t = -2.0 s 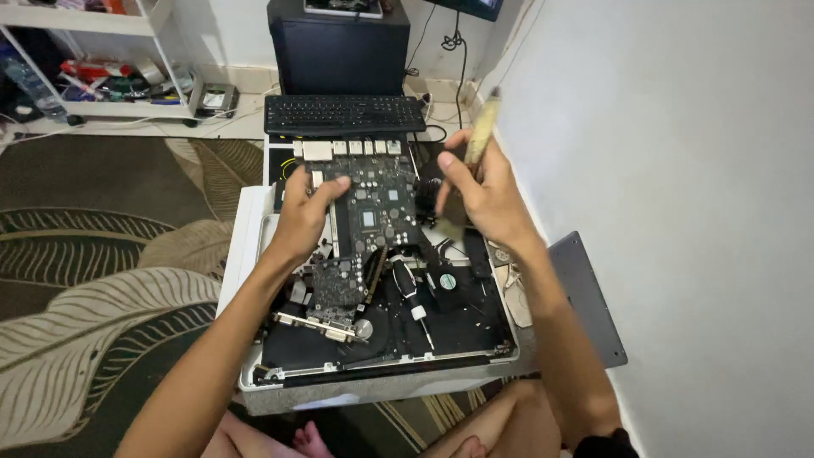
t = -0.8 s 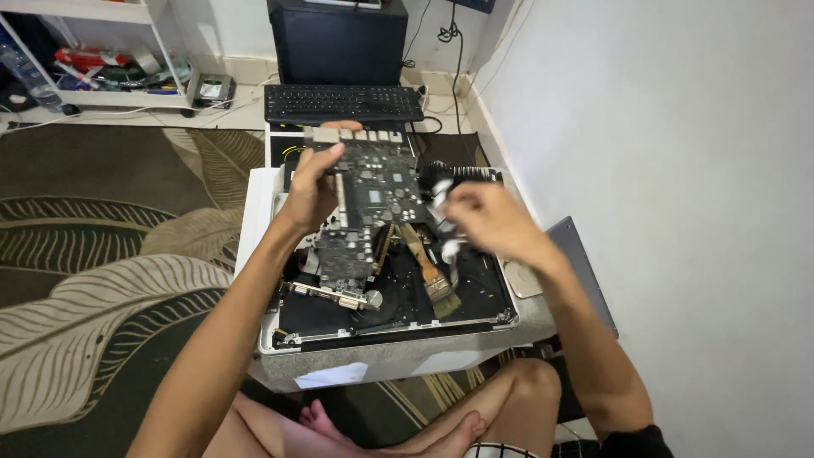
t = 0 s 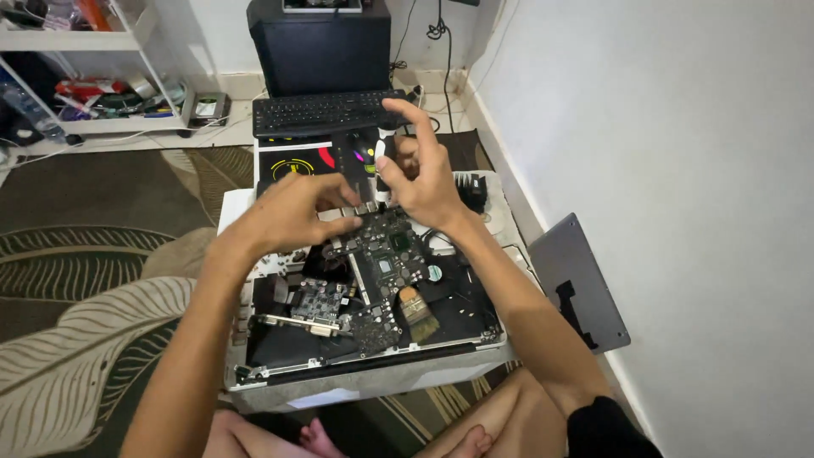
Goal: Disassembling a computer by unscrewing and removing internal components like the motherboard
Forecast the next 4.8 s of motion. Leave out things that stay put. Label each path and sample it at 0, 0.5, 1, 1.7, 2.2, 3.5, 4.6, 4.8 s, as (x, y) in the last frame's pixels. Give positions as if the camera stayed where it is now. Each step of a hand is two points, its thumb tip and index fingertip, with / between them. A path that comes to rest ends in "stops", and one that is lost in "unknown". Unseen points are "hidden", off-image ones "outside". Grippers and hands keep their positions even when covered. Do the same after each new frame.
black laptop motherboard: (380, 268) (360, 267) stops
black and white screwdriver: (383, 163) (374, 166) (365, 174) (374, 175) (379, 174) (371, 166) (373, 173) (375, 172)
left hand: (350, 228)/(348, 210) (355, 175)/(365, 170) (374, 210)/(368, 167) (381, 215)/(373, 202) (382, 214)/(372, 196) (378, 210)/(367, 207) (380, 210)/(368, 198) (377, 212)/(365, 201)
right hand: (383, 159)/(387, 103) (376, 162)/(373, 112) (363, 177)/(367, 127) (365, 167)/(370, 148) (360, 174)/(377, 158) (369, 169)/(365, 122) (370, 165)/(379, 133) (365, 167)/(384, 135)

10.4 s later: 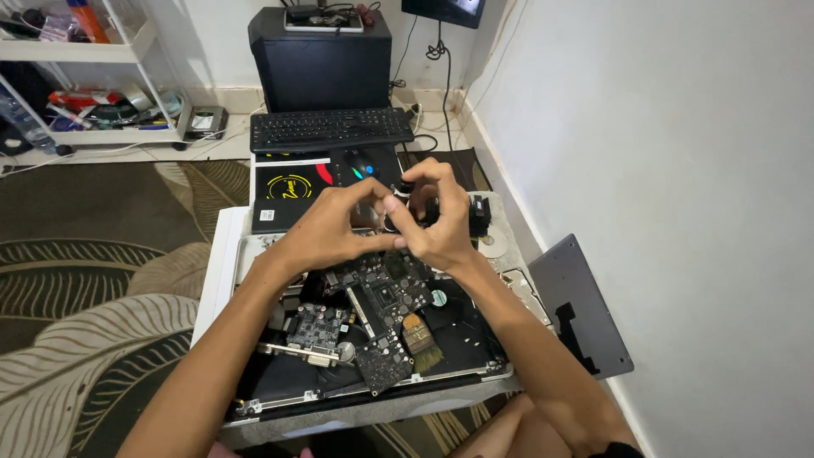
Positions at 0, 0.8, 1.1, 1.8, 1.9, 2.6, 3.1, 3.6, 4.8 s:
left hand: (397, 249)/(389, 210) (394, 243)/(384, 221) (395, 239)/(383, 216) (397, 238)/(380, 217) (395, 238)/(377, 219) (395, 240)/(379, 221) (399, 250)/(376, 228) stops

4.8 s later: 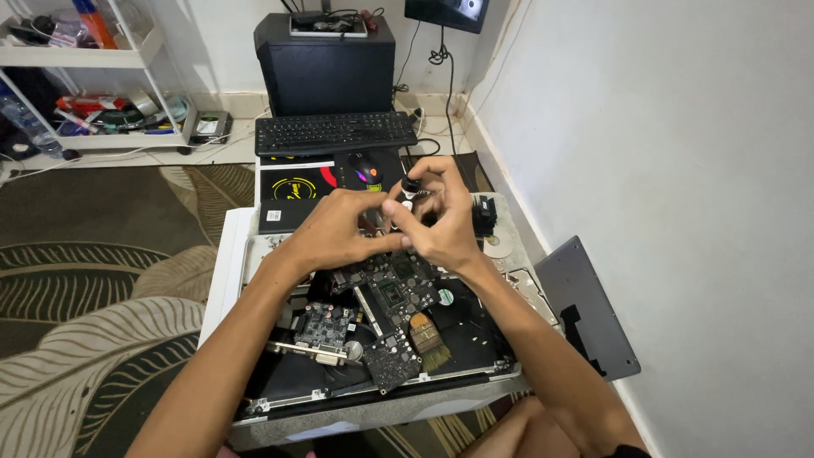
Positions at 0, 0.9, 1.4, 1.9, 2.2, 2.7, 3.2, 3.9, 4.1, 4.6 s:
left hand: (405, 245)/(383, 231) (402, 240)/(385, 229) (399, 233)/(380, 232) (401, 229)/(384, 235) (399, 232)/(385, 230) (400, 238)/(383, 230) (400, 242)/(384, 225) (399, 244)/(384, 221) (398, 244)/(388, 220) (398, 242)/(391, 204)

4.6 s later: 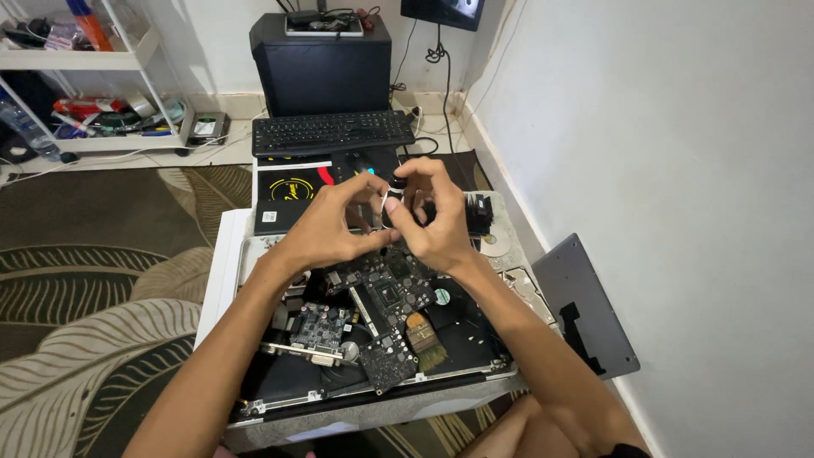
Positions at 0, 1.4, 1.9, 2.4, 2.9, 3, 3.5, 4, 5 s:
left hand: (395, 241)/(387, 202) (392, 240)/(383, 218) (389, 242)/(385, 216) (389, 235)/(388, 207) (392, 241)/(385, 214) (392, 240)/(385, 215) (394, 243)/(387, 218) (395, 244)/(388, 223) (396, 253)/(380, 213)

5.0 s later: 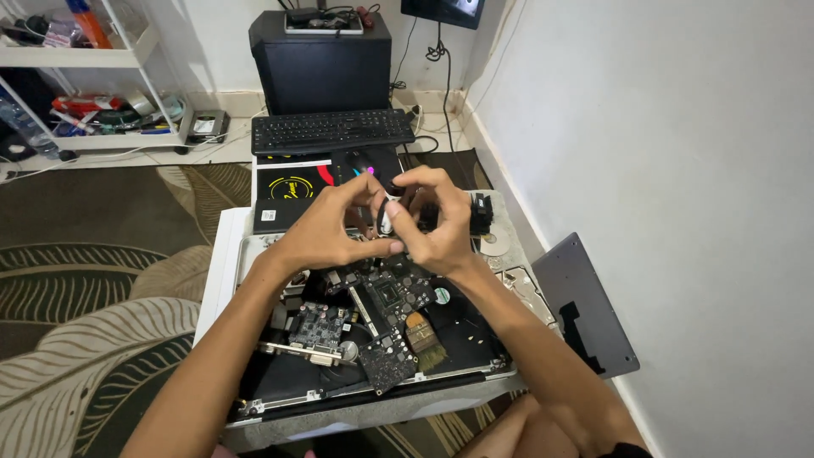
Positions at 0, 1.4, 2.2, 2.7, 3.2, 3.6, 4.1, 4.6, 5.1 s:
black and white screwdriver: (388, 218) (383, 233) (407, 217) (396, 214) (392, 213) (394, 213) (395, 214) (398, 211) (401, 211)
left hand: (396, 252)/(380, 212) (392, 260)/(378, 247) (394, 252)/(389, 230) (391, 251)/(388, 230) (394, 251)/(386, 236) (392, 249)/(390, 233) (390, 250)/(378, 237) stops
right hand: (389, 202)/(399, 183) (381, 213)/(389, 193) (407, 186)/(415, 179) (382, 201)/(384, 186) (391, 192)/(394, 173) (388, 193)/(392, 156) (391, 186)/(366, 166) (391, 199)/(366, 201) (380, 201)/(360, 185)

